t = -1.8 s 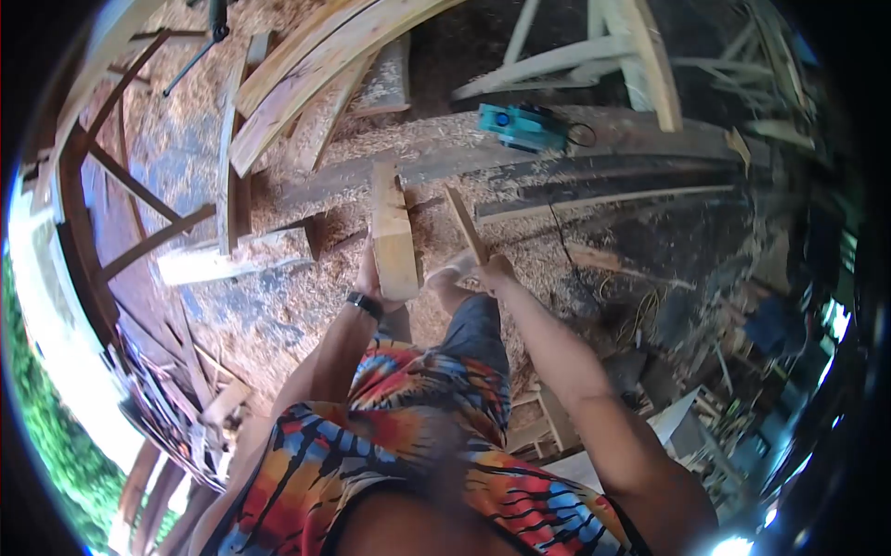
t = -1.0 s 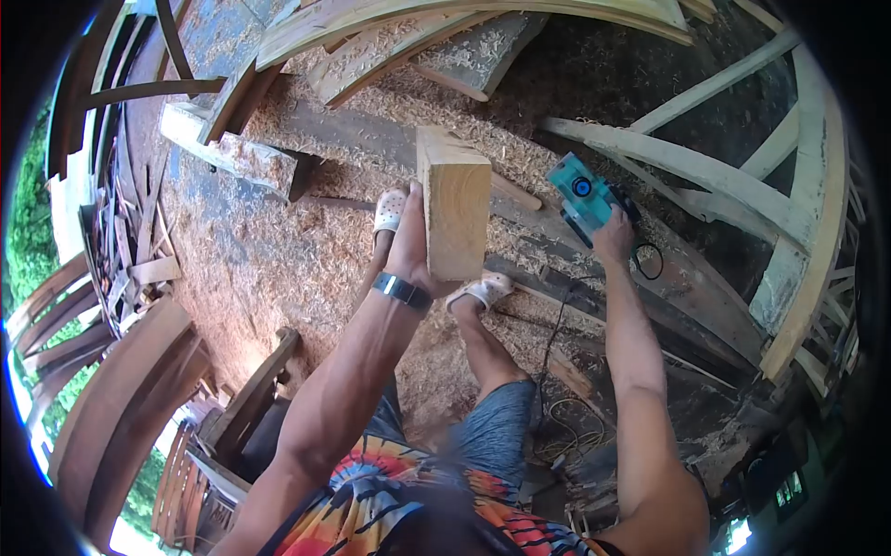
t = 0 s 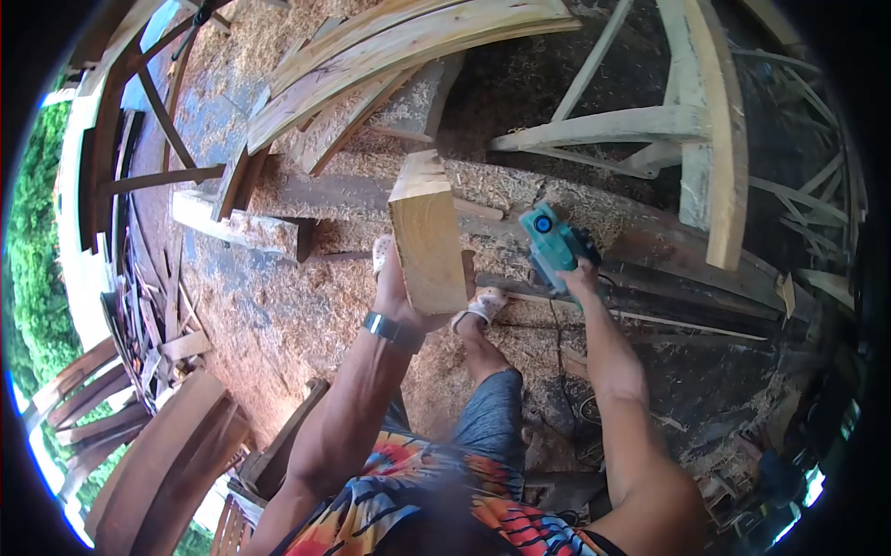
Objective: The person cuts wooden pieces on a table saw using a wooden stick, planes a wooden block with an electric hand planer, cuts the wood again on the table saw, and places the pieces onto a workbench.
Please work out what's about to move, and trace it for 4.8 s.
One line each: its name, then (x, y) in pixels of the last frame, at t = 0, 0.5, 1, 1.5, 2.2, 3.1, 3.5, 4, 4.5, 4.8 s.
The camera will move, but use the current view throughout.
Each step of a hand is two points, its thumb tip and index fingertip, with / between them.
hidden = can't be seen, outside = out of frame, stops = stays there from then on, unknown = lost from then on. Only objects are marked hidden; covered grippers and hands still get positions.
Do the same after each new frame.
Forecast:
thick wooden block: (427, 234) (507, 264) (759, 198) (765, 167) (717, 234) (717, 251) (764, 158) (685, 291) (780, 245) (839, 260)
teal electric hand planer: (557, 247) (589, 440) (699, 534) (783, 473) (783, 158) (769, 161) (780, 438) (779, 186) (813, 396) (738, 535)
left hand: (410, 232)/(466, 245) (472, 273)/(546, 294) (716, 219)/(729, 257) (727, 214)/(745, 242) (713, 212)/(721, 231) (719, 214)/(730, 231) (714, 211)/(730, 231) (709, 208)/(720, 225) (739, 258)/(752, 309) (819, 228)/(824, 315)
right hand: (558, 274)/(569, 258) (590, 417)/(593, 412) (709, 546)/(703, 510) unknown

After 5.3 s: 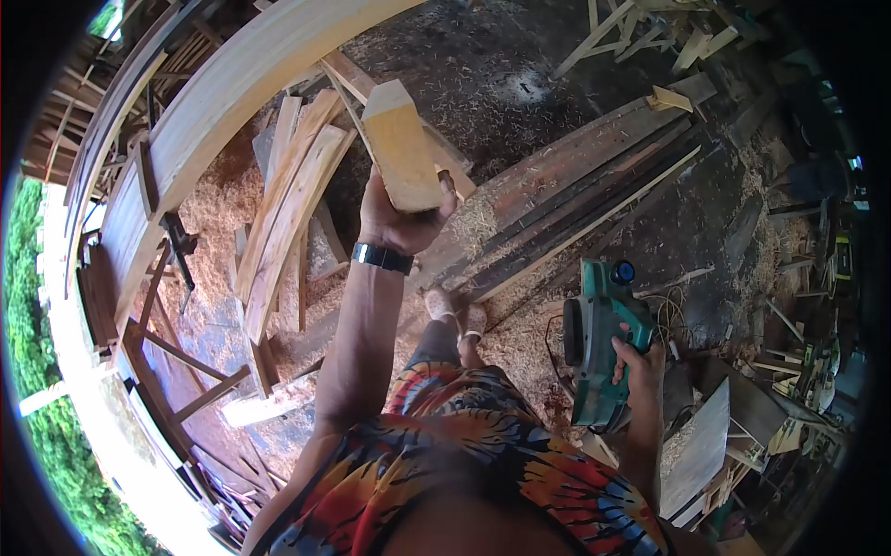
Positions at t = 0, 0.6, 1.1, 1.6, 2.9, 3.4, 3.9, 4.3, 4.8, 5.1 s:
thick wooden block: (401, 146) (418, 173) (450, 161) (445, 147) (455, 188) (433, 193) (432, 156) (423, 153) (425, 155) (436, 184)
teal electric hand planer: (606, 342) (590, 324) (547, 281) (492, 271) (412, 88) (563, 269) (604, 356) (598, 359) (598, 350) (591, 336)
left hand: (387, 153)/(420, 150) (407, 200)/(441, 195) (429, 193)/(457, 187) (434, 196)/(468, 192) (432, 196)/(460, 191) (412, 231)/(447, 228) (421, 173)/(450, 164) (420, 167)/(446, 158) (422, 169)/(446, 158) (422, 212)/(459, 207)
right hand: (618, 340)/(622, 326) (605, 321)/(603, 309) (597, 297)/(575, 298) (522, 290)/(519, 306) (377, 13)/(417, 33) (600, 283)/(596, 294) (626, 353)/(619, 357) (613, 354)/(609, 356) (609, 345)/(608, 347) (613, 323)/(599, 321)

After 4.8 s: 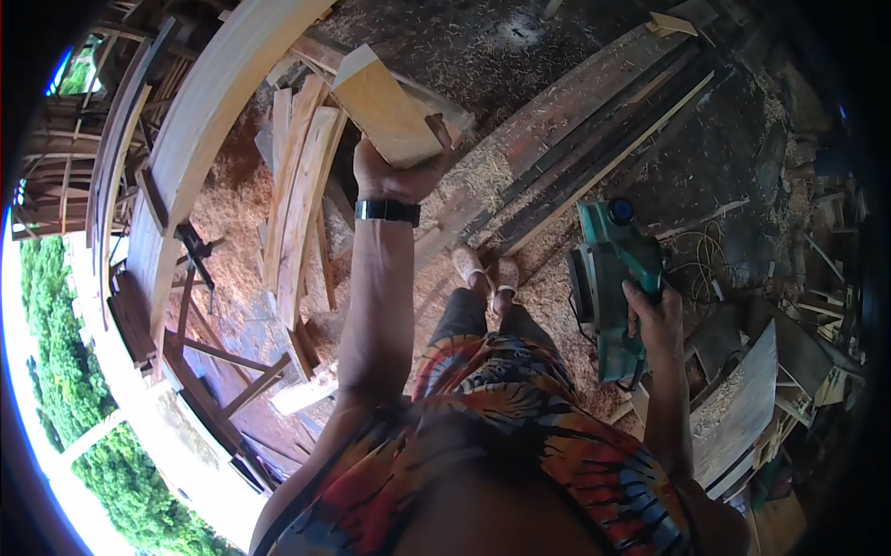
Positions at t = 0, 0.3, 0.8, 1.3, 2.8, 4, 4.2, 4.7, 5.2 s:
thick wooden block: (384, 107) (407, 134) (404, 108) (460, 235) (376, 105) (412, 429) (417, 423) (397, 391) (387, 389)
teal electric hand planer: (617, 289) (604, 273) (455, 201) (388, 146) (624, 271) (470, 222) (459, 207) (453, 201) (461, 198)
left hand: (384, 121)/(407, 105) (400, 165)/(437, 152) (433, 196)/(467, 183) (423, 196)/(460, 185) (368, 115)/(398, 97) (411, 444)/(426, 433) (416, 447)/(434, 437) (390, 424)/(413, 421) (361, 414)/(383, 419)
right hand: (629, 282)/(630, 285) (626, 254)/(613, 255) (458, 192)/(476, 213) (358, 107)/(391, 136) (647, 241)/(639, 250) (483, 236)/(475, 219) (466, 221)/(456, 208) (471, 204)/(465, 192) (418, 247)/(415, 239)

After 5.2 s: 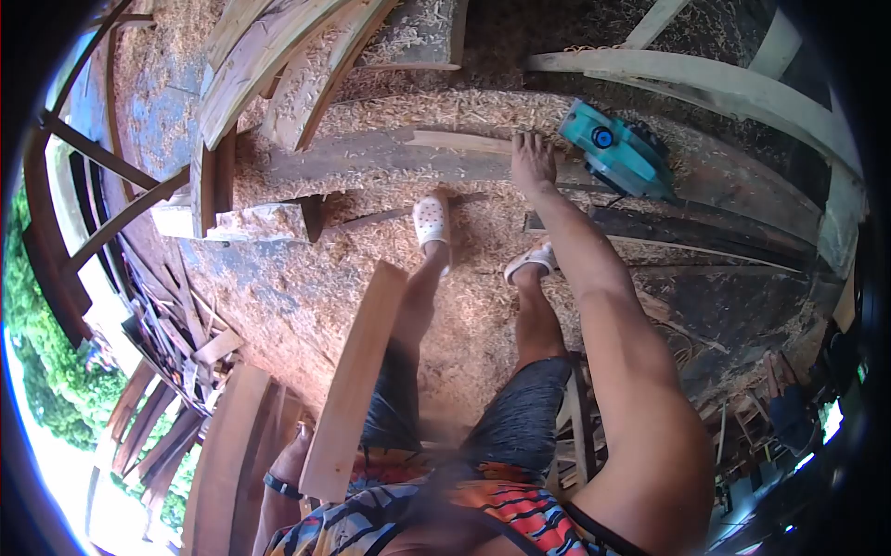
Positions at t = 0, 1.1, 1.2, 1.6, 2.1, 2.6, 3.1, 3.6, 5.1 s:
thick wooden block: (352, 382) (370, 512) (360, 527) (324, 525) (330, 527) (352, 523) (369, 522) stops
wooden push stick: (473, 143) (335, 463) (312, 465) (250, 475) (286, 492) (354, 516) (382, 517) stops
left hand: (301, 427)/(332, 433) (330, 527)/(326, 506) (330, 541)/(332, 524) (319, 536)/(327, 523) (311, 531)/(313, 521) (331, 523)/(331, 509) (348, 521)/(344, 511) (370, 528)/(366, 522) (369, 528)/(365, 523)
right hand: (519, 154)/(520, 137) (297, 490)/(298, 483) (278, 483)/(277, 479) (239, 482)/(235, 477) (265, 498)/(263, 496) (324, 518)/(330, 519) (374, 531)/(382, 533) (479, 547)/(479, 545) (512, 539)/(504, 537)

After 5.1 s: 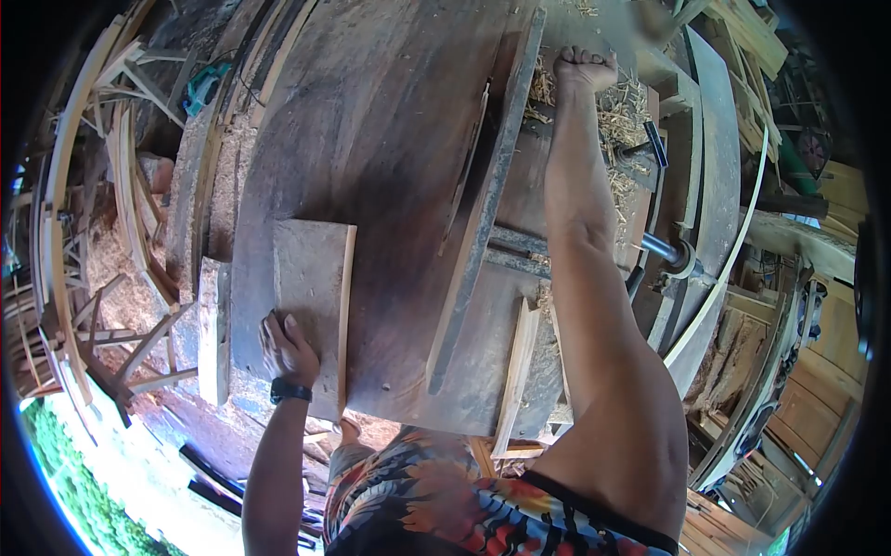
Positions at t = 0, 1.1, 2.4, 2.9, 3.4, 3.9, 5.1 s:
thick wooden block: (312, 309) (314, 309) (349, 379) (389, 362) (404, 347) (405, 338) (403, 324)
wooden push stick: (517, 375) (517, 375) (514, 418) (401, 461) (376, 474) (400, 486) (405, 461)
left hand: (289, 318)/(276, 313) (289, 315)/(274, 309) (343, 383)/(317, 347) (381, 350)/(365, 311) (386, 338)/(372, 297) (384, 323)/(374, 288) (386, 311)/(378, 271)
right hand: (600, 49)/(587, 61) (665, 157)/(644, 136) (439, 471)/(439, 473) (350, 505)/(351, 508) (326, 517)/(337, 514) (340, 540)/(363, 528) (379, 527)/(389, 519)

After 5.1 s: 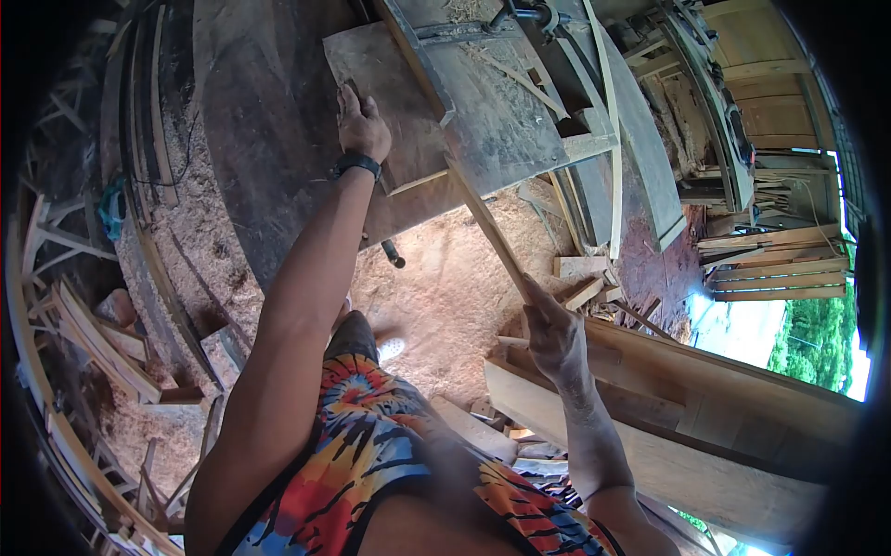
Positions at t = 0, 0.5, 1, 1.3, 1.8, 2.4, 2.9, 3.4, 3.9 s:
thick wooden block: (388, 107) (383, 96) (378, 85) (375, 78) (367, 63) (361, 51) (356, 40) (352, 32) (371, 80)
wooden push stick: (489, 231) (484, 217) (478, 204) (471, 190) (458, 166) (461, 158) (443, 123) (436, 106) (432, 106)
right hand: (532, 307)/(531, 278) (527, 296)/(522, 266) (516, 279)/(515, 247) (510, 263)/(507, 231) (504, 234)/(498, 203) (499, 222)/(497, 193) (485, 180)/(479, 151) (475, 159)/(470, 130) (469, 151)/(462, 131)

